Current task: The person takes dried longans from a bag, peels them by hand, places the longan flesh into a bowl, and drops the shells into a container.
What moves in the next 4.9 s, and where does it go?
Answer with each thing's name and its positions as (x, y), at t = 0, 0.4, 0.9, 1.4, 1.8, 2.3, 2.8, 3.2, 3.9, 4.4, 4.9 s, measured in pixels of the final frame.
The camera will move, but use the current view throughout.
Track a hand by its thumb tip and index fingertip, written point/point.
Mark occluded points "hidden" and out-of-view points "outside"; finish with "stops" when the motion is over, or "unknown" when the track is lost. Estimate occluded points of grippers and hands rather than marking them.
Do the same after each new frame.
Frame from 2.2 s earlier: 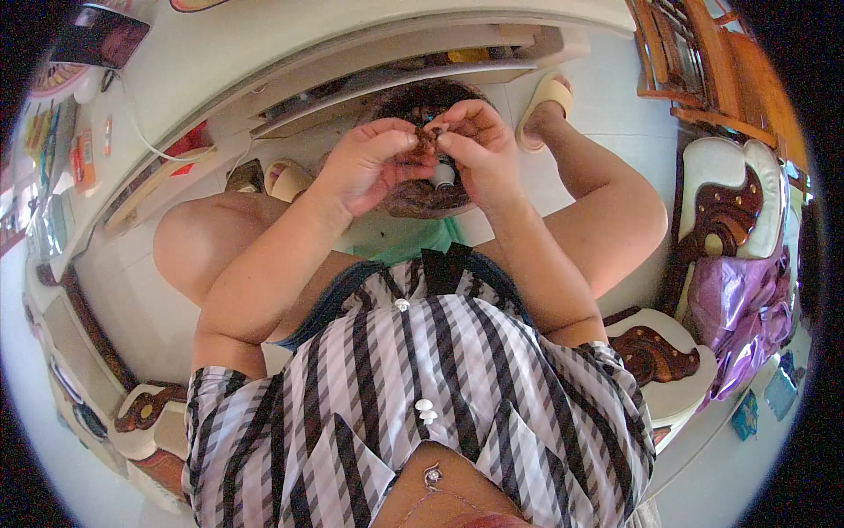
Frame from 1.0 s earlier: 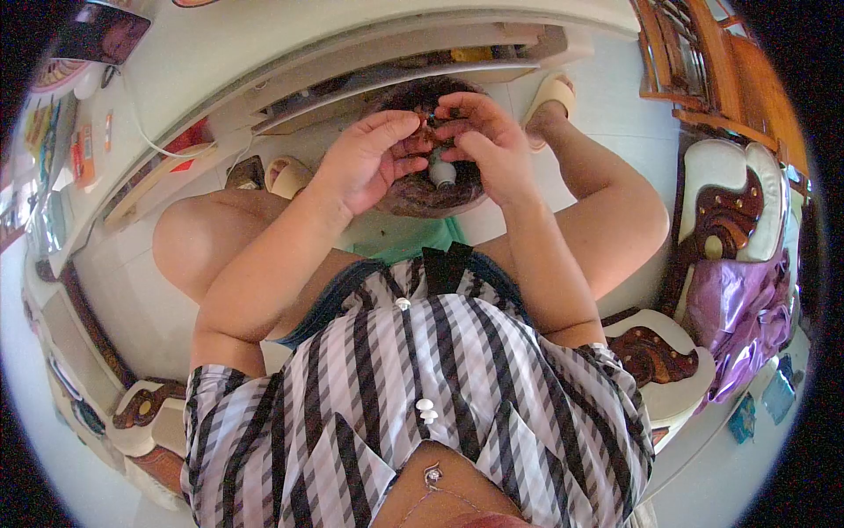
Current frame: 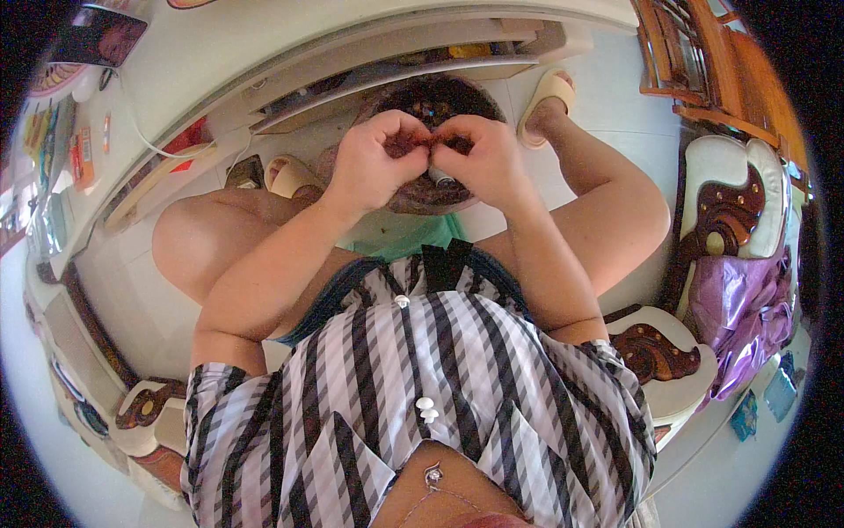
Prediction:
dried longan: (430, 143) (432, 136) (437, 139) (428, 136) (427, 141) (427, 134) (428, 131) (415, 110) hidden hidden hidden
left hand: (424, 152)/(423, 138) (421, 145)/(427, 126) (427, 153)/(431, 132) (421, 143)/(423, 136) (422, 151)/(421, 140) (416, 138)/(416, 128) (419, 139)/(419, 129) (403, 114)/(409, 95) outside outside (427, 178)/(435, 149)
right hand: (441, 147)/(439, 138) (441, 140)/(435, 142) (439, 141)/(438, 146) (442, 145)/(439, 126) (441, 151)/(441, 138) (440, 132)/(440, 129) (445, 124)/(441, 126) (451, 122)/(457, 124) (431, 148)/(442, 144) (427, 148)/(437, 142) unknown

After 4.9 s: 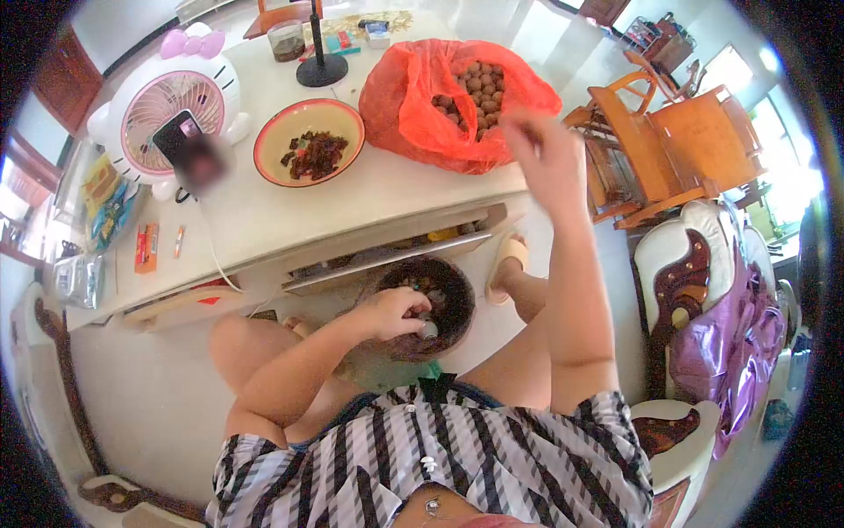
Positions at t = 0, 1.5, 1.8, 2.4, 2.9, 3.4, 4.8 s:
dried longan: hidden (523, 160) (481, 221) (423, 301) (416, 300) (421, 301) (422, 294)
left hand: (421, 328)/(425, 308) (428, 307)/(428, 293) (431, 299)/(436, 265) (430, 317)/(427, 289) (423, 313)/(422, 292) (413, 303)/(414, 296) (411, 298)/(415, 296)
right hand: (510, 130)/(506, 120) (538, 158)/(507, 150) (426, 297)/(417, 301) (433, 279)/(423, 299) (423, 295)/(419, 297) (428, 296)/(414, 298) (426, 303)/(428, 289)

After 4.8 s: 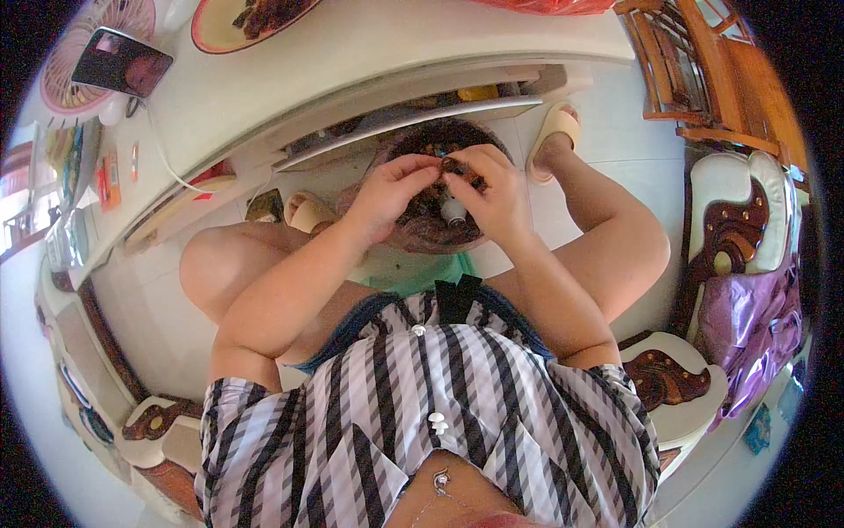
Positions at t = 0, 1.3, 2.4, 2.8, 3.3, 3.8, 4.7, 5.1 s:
dried longan: (448, 165) (436, 190) (432, 174) (441, 179) stops
left hand: (433, 170)/(440, 166) (429, 197)/(430, 194) (428, 186)/(424, 175) (430, 189)/(433, 173) (426, 187)/(430, 175) (429, 189)/(429, 176) (430, 192)/(426, 187) (429, 188)/(430, 177)
right hand: (455, 178)/(457, 158) (446, 200)/(447, 186) (446, 189)/(443, 162) (446, 191)/(449, 175) (445, 191)/(441, 174) (441, 179)/(440, 176) (444, 192)/(443, 173) (448, 185)/(444, 172)

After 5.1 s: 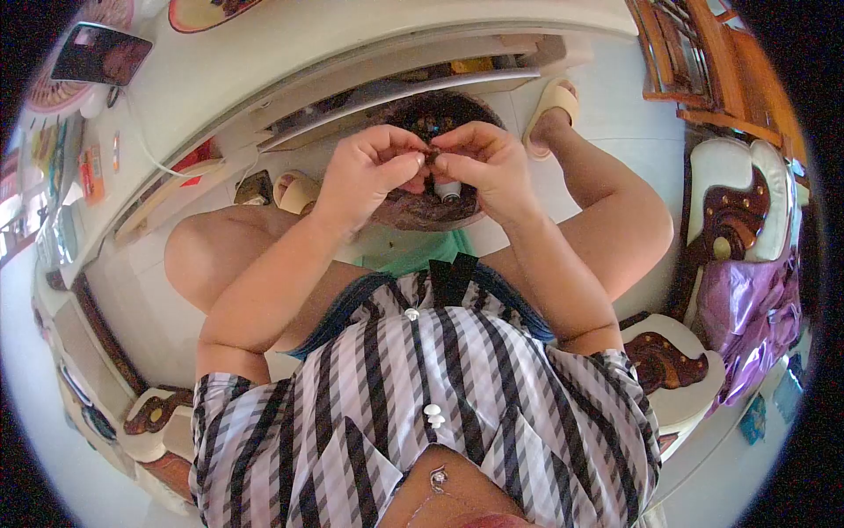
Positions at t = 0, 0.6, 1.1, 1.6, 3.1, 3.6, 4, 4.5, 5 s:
left hand: (421, 162)/(422, 150) (413, 166)/(413, 156) (419, 169)/(417, 163) (420, 166)/(419, 158) (415, 155)/(416, 144) (412, 146)/(423, 150) (419, 151)/(421, 155) (427, 160)/(426, 167) (415, 156)/(424, 149)
right hand: (441, 158)/(437, 145) (439, 162)/(436, 153) (435, 171)/(433, 154) (439, 171)/(435, 157) (440, 159)/(438, 144) (447, 154)/(442, 141) (441, 159)/(439, 147) (443, 165)/(441, 158) (463, 133)/(455, 134)

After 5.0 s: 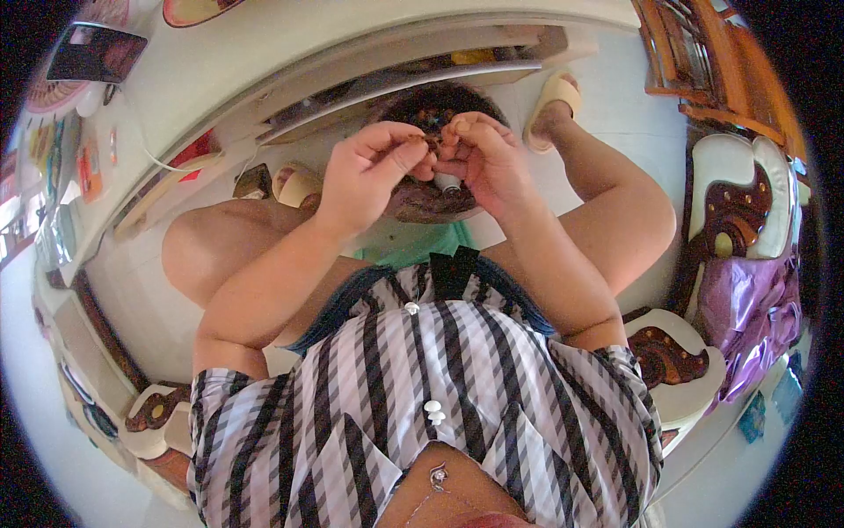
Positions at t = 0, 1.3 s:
left hand: (415, 147)/(424, 140) (431, 159)/(431, 130)
right hand: (464, 124)/(455, 125) (445, 149)/(441, 136)

